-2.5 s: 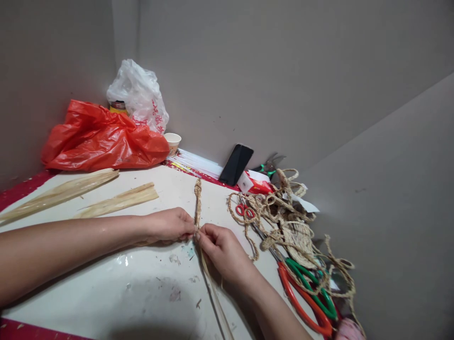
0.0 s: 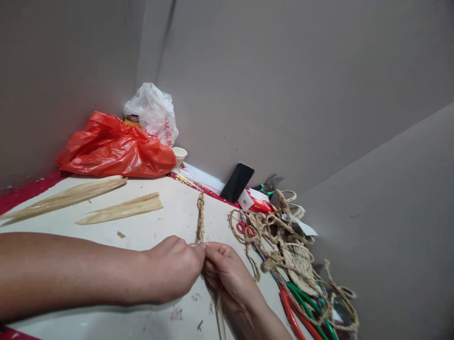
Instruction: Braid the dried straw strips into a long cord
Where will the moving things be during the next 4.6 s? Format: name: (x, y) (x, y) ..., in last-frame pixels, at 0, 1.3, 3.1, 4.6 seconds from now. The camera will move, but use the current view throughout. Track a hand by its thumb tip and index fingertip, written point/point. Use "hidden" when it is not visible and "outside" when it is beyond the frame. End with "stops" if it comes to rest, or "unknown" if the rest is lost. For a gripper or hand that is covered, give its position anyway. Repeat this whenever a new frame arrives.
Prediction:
short flat dried straw strip: (125, 209) (155, 213) (163, 107) (127, 219)
left hand: (190, 270)/(194, 268) (185, 201)/(190, 194) (180, 131)/(175, 136) (201, 237)/(198, 237)
right hand: (200, 243)/(211, 265) (204, 240)/(203, 252) (201, 236)/(212, 253) (206, 238)/(208, 250)

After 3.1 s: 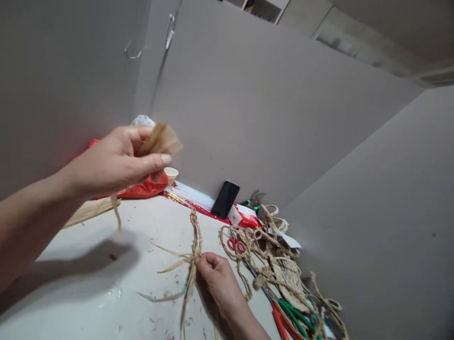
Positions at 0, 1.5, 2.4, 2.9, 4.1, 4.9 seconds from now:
short flat dried straw strip: (157, 144) (122, 241) stops
left hand: (171, 163)/(168, 166) (194, 256)/(190, 256) (189, 246)/(188, 249) (189, 256)/(187, 260) (191, 254)/(188, 258) (190, 267)/(188, 270)
right hand: (193, 256)/(205, 273) (198, 257)/(200, 270) (195, 257)/(201, 272) (192, 257)/(191, 275) (192, 262)/(195, 279) (191, 258)/(193, 279)

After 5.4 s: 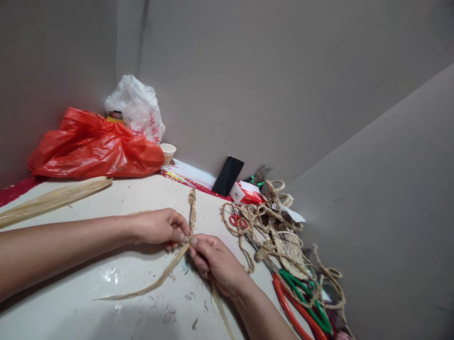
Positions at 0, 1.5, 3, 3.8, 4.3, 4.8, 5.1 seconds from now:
left hand: (188, 241)/(190, 239) (189, 244)/(185, 257) (187, 248)/(184, 257) (197, 244)/(186, 251) (190, 249)/(183, 251) (189, 255)/(191, 270) (187, 271)/(192, 265)
right hand: (190, 237)/(195, 257) (189, 242)/(187, 256) (181, 249)/(178, 271) (192, 237)/(187, 246) (189, 240)/(198, 259) (186, 240)/(195, 263) (181, 244)/(191, 269)

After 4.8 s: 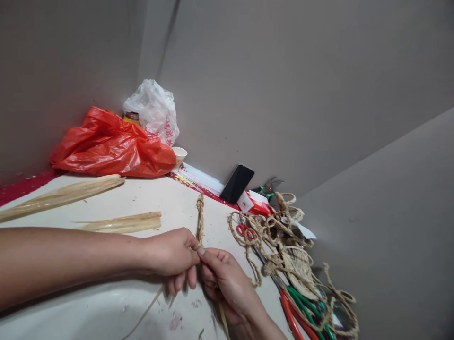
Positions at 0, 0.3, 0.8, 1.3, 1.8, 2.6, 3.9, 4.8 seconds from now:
left hand: (199, 261)/(201, 277) (196, 277)/(201, 271) (202, 250)/(200, 260) (200, 255)/(195, 258) (200, 253)/(196, 255) (199, 252)/(193, 251) (203, 250)/(196, 252) (203, 251)/(198, 255)
right hand: (198, 245)/(205, 269) (193, 249)/(201, 275) (199, 250)/(198, 265) (193, 256)/(194, 271) (211, 257)/(224, 279) (216, 264)/(219, 280) (204, 254)/(204, 263) (200, 259)/(202, 277)

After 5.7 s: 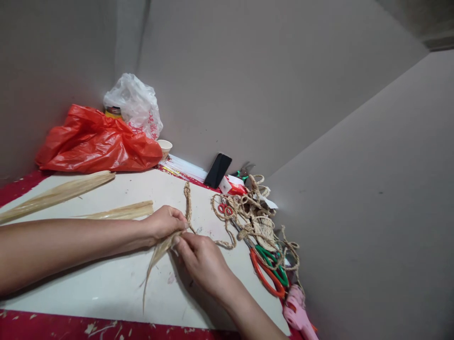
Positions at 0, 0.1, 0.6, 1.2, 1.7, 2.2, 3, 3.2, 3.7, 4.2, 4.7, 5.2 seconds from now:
left hand: (189, 228)/(187, 226) (190, 226)/(188, 225) (189, 225)/(188, 220) (191, 224)/(190, 225) (184, 227)/(188, 234) (186, 239)/(190, 236) (185, 231)/(184, 241) (189, 234)/(182, 240) (188, 234)/(183, 242) (192, 237)/(182, 239) (195, 233)/(190, 236) (186, 236)/(183, 242)
right hand: (181, 235)/(184, 254) (199, 223)/(198, 243) (186, 219)/(186, 233) (189, 225)/(191, 236) (186, 229)/(186, 239) (186, 226)/(194, 239) (185, 235)/(185, 245) (186, 235)/(186, 246) (195, 235)/(202, 249) (182, 250)/(182, 267) (198, 221)/(193, 230) (187, 229)/(196, 246)

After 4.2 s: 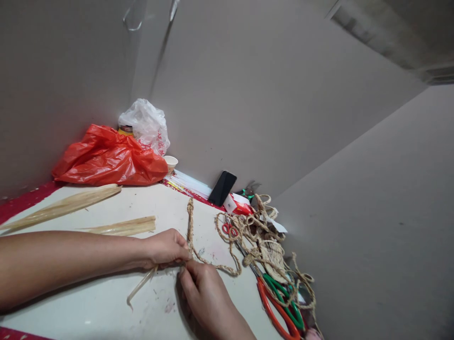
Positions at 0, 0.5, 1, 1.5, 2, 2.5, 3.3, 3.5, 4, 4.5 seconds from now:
short flat dried straw strip: (121, 228) (121, 228) (121, 228) (121, 228) (121, 228) (121, 228) (128, 256) (130, 265) (137, 292) (148, 303)
left hand: (193, 259)/(183, 260) (197, 255)/(191, 258) (187, 257)/(184, 263) (172, 280)/(179, 276) (194, 319)/(183, 324) (192, 244)/(185, 258) (160, 213)/(157, 219) (150, 221)/(146, 219) (177, 236)/(177, 221) (183, 259)/(184, 233)
right hand: (182, 272)/(181, 292) (200, 242)/(195, 252) (189, 250)/(197, 269) (186, 251)/(197, 275) (188, 250)/(189, 264) (186, 250)/(185, 262) (193, 252)/(195, 258) (195, 251)/(198, 258) (189, 249)/(191, 260) (187, 250)/(188, 261)

